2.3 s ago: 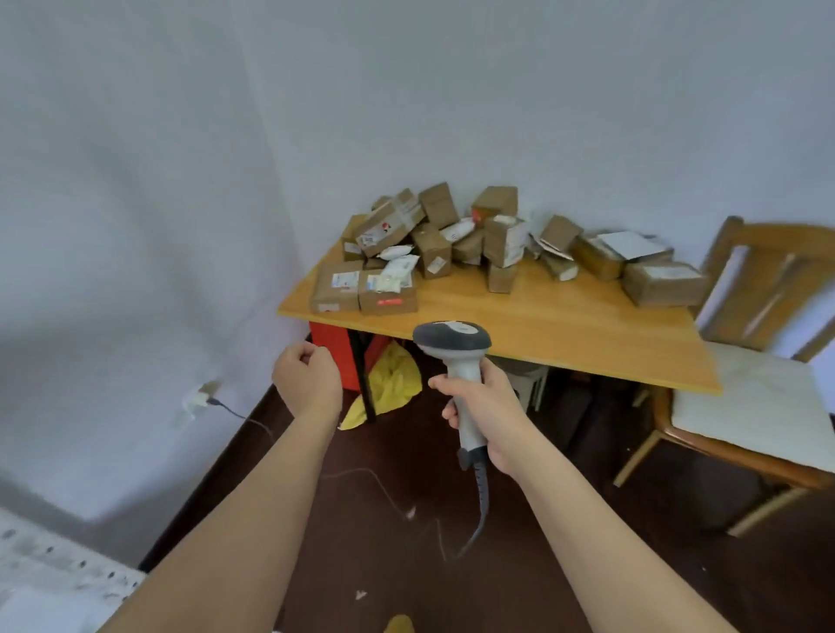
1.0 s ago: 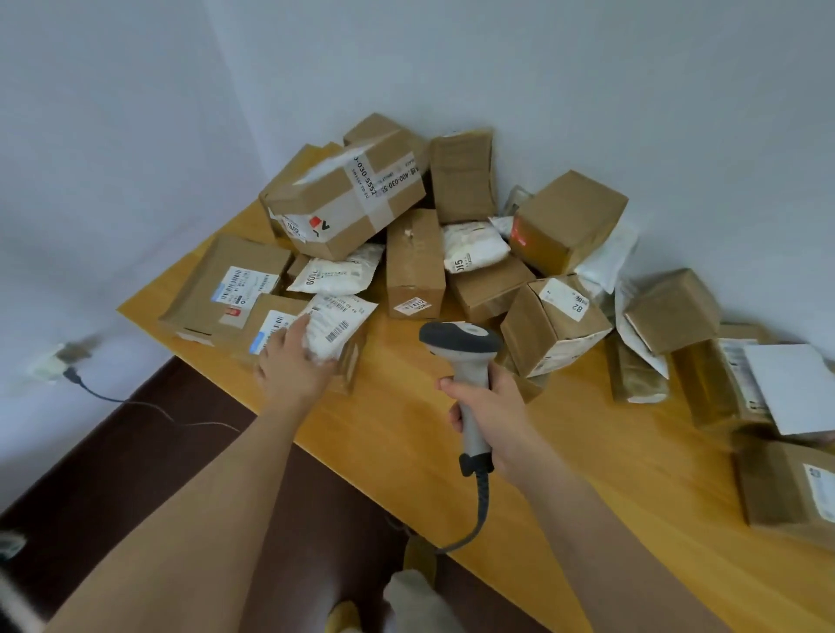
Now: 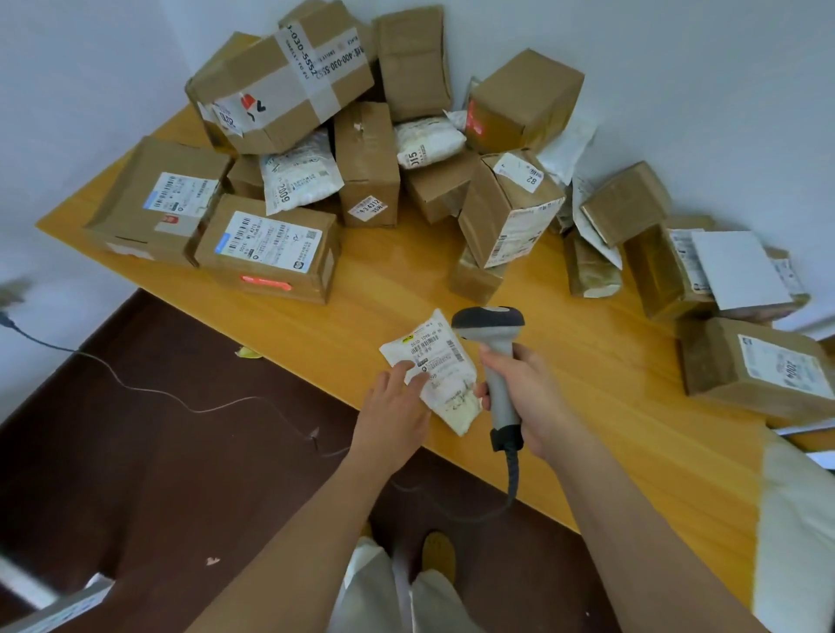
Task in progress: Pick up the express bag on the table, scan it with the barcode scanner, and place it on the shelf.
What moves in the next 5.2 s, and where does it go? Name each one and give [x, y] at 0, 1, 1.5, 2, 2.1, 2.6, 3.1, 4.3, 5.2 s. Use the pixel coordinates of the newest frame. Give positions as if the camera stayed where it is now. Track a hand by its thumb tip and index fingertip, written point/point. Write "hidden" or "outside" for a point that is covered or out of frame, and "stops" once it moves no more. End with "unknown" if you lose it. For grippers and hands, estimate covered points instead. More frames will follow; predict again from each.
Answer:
gray handheld barcode scanner: [494, 352] [523, 362] [562, 366] [585, 364] [580, 364] [566, 363] [370, 415] outside outside
small white express bag: [434, 368] [443, 363] [442, 362] [441, 363] [440, 363] [438, 362] [293, 422] outside outside
left hand: [425, 417]/[426, 380] [489, 405]/[457, 353] [486, 411]/[459, 355] [477, 413]/[460, 356] [475, 411]/[459, 357] [468, 405]/[454, 354] [306, 471]/[297, 420] outside outside
right hand: [474, 342]/[474, 345] [516, 353]/[501, 367] [551, 348]/[534, 364] [576, 344]/[554, 361] [571, 345]/[550, 363] [562, 343]/[538, 357] [307, 446]/[337, 408] outside outside

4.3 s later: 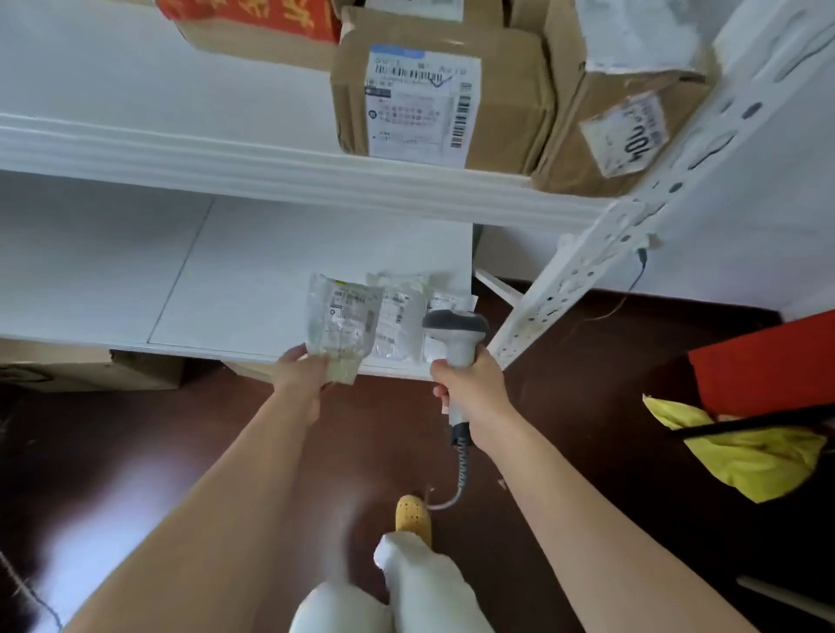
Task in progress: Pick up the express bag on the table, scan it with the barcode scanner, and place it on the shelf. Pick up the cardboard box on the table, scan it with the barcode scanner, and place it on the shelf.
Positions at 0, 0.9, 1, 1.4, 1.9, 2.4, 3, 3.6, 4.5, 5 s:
gray handheld barcode scanner: [458, 352] [446, 360] [467, 375] [769, 491] outside outside outside outside outside outside
small white express bag: [342, 324] [344, 307] stops
left hand: [328, 360]/[318, 346] [343, 356]/[347, 352] [361, 362]/[366, 360] [562, 402]/[563, 403] outside outside outside outside outside outside
right hand: [437, 368]/[444, 352] [425, 369]/[434, 361] [442, 384]/[453, 373] [715, 495]/[732, 476] outside outside outside outside outside outside

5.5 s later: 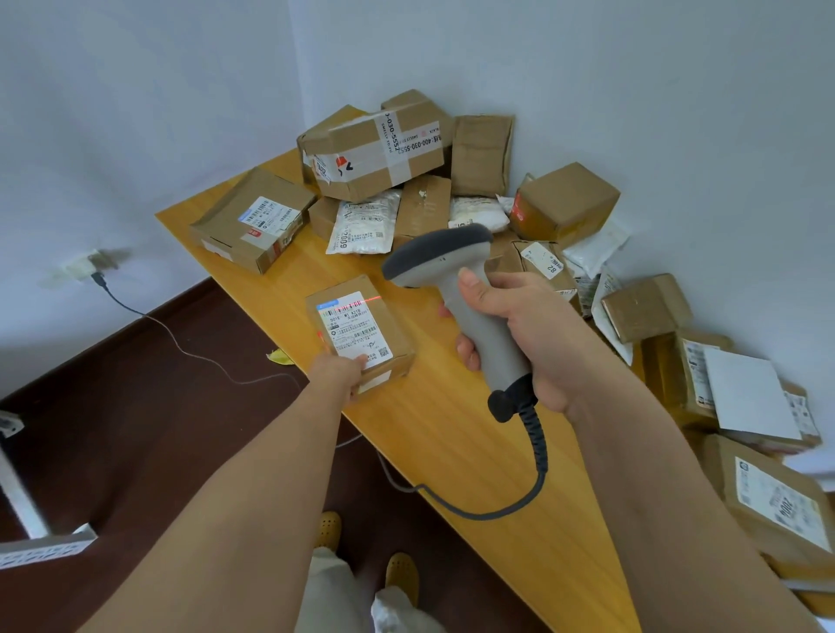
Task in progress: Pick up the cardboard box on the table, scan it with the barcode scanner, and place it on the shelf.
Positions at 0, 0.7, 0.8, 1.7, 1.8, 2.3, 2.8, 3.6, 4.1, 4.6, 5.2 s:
gray handheld barcode scanner: [467, 295] [466, 289] [468, 296] outside outside hidden hidden hidden hidden hidden hidden
cardboard box with red strip and blue-cornered label: [360, 333] [360, 331] [359, 330] outside outside hidden hidden outside outside outside outside
left hand: [368, 360]/[352, 364] [364, 365]/[356, 355] [365, 366]/[356, 356] outside outside unknown
right hand: [450, 276]/[438, 302] [448, 266]/[436, 292] [453, 274]/[439, 302] outside outside unknown

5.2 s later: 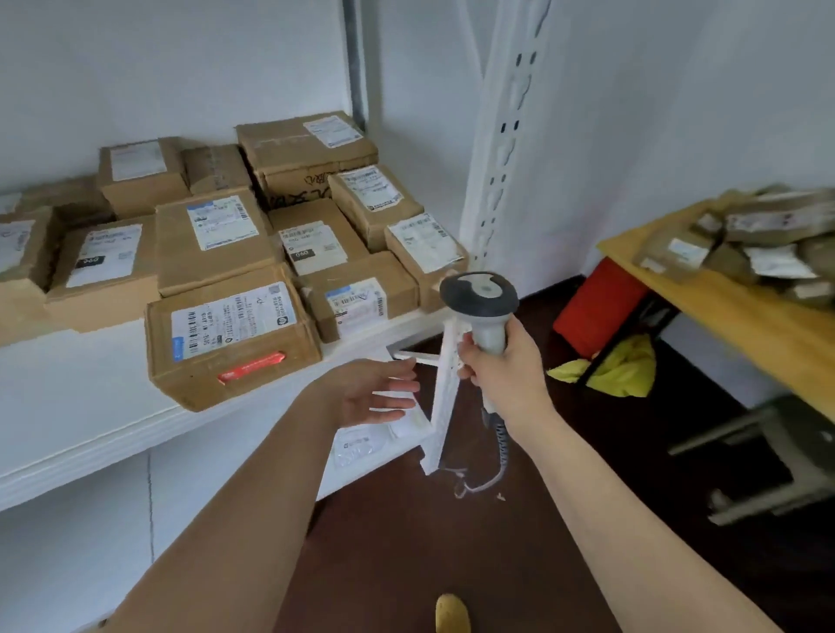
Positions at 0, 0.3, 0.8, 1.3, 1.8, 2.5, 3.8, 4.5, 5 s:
gray handheld barcode scanner: [485, 324] [722, 343] outside outside [803, 235] outside outside outside [751, 354]
flat cardboard box with red stickers: [676, 251] [676, 251] [676, 251] [676, 251] [676, 251] [713, 310] [797, 351] [790, 312] [647, 400]
left hand: [419, 364]/[416, 378] [576, 369]/[571, 383] [751, 343]/[741, 348] [698, 277]/[698, 279] [684, 259]/[652, 234] [732, 322]/[686, 310] [801, 363]/[773, 359] [753, 317]/[744, 314] [662, 422]/[596, 409]
right hand: [462, 342]/[470, 323] [685, 353]/[699, 339] outside [831, 254]/outside [785, 240]/[792, 235] outside outside outside [726, 376]/[718, 355]

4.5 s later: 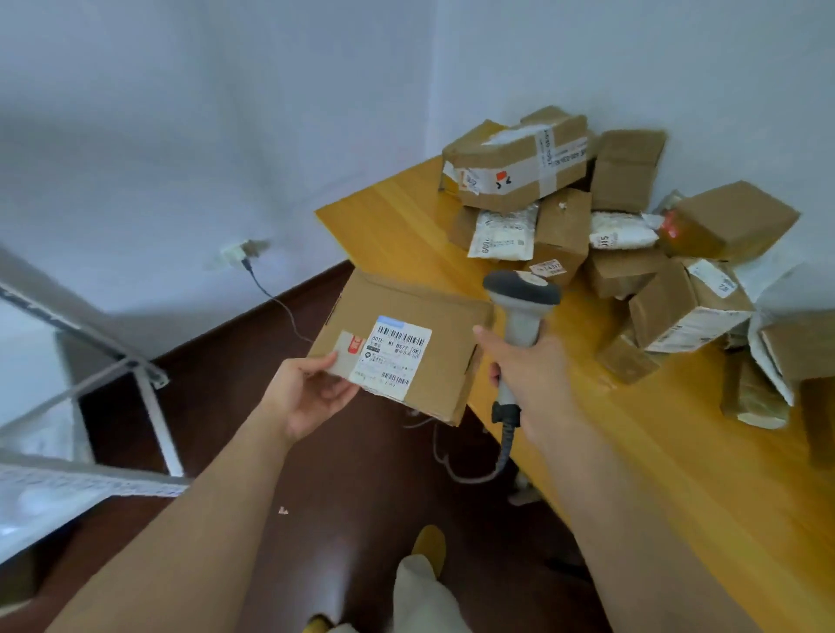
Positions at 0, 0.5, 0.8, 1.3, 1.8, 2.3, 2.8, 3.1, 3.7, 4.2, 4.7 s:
gray handheld barcode scanner: [521, 321] outside hidden hidden hidden hidden hidden hidden hidden hidden hidden
flat cardboard box with red stickers: [401, 346] outside hidden hidden hidden hidden hidden hidden hidden hidden hidden
left hand: [343, 361]/[350, 350] outside unknown
right hand: [477, 324]/[501, 328] outside unknown

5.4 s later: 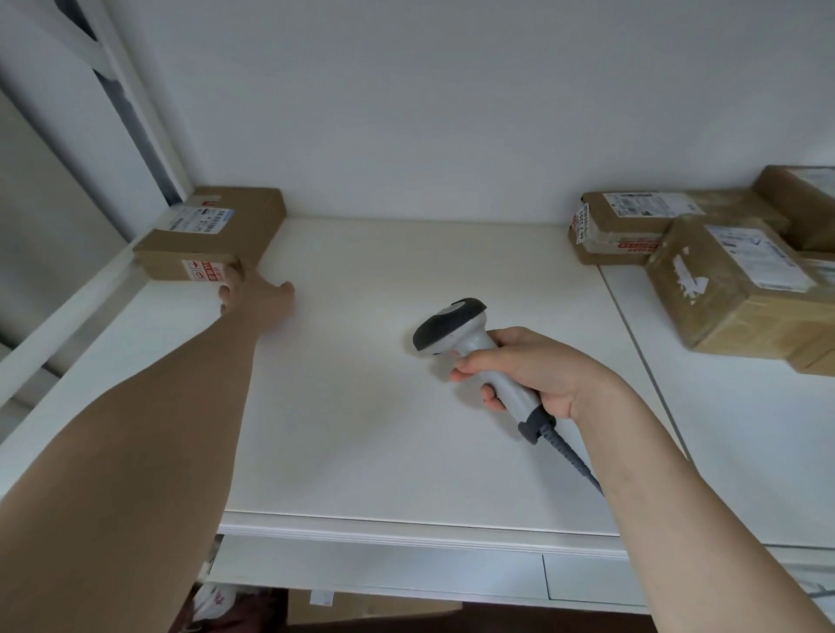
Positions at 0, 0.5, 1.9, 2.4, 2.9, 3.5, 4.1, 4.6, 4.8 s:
gray handheld barcode scanner: [474, 347] [543, 369] hidden hidden hidden hidden hidden hidden hidden
left hand: [285, 283]/[237, 259] [381, 307]/[355, 290] unknown
right hand: [457, 365]/[452, 362] [520, 391]/[514, 379] unknown

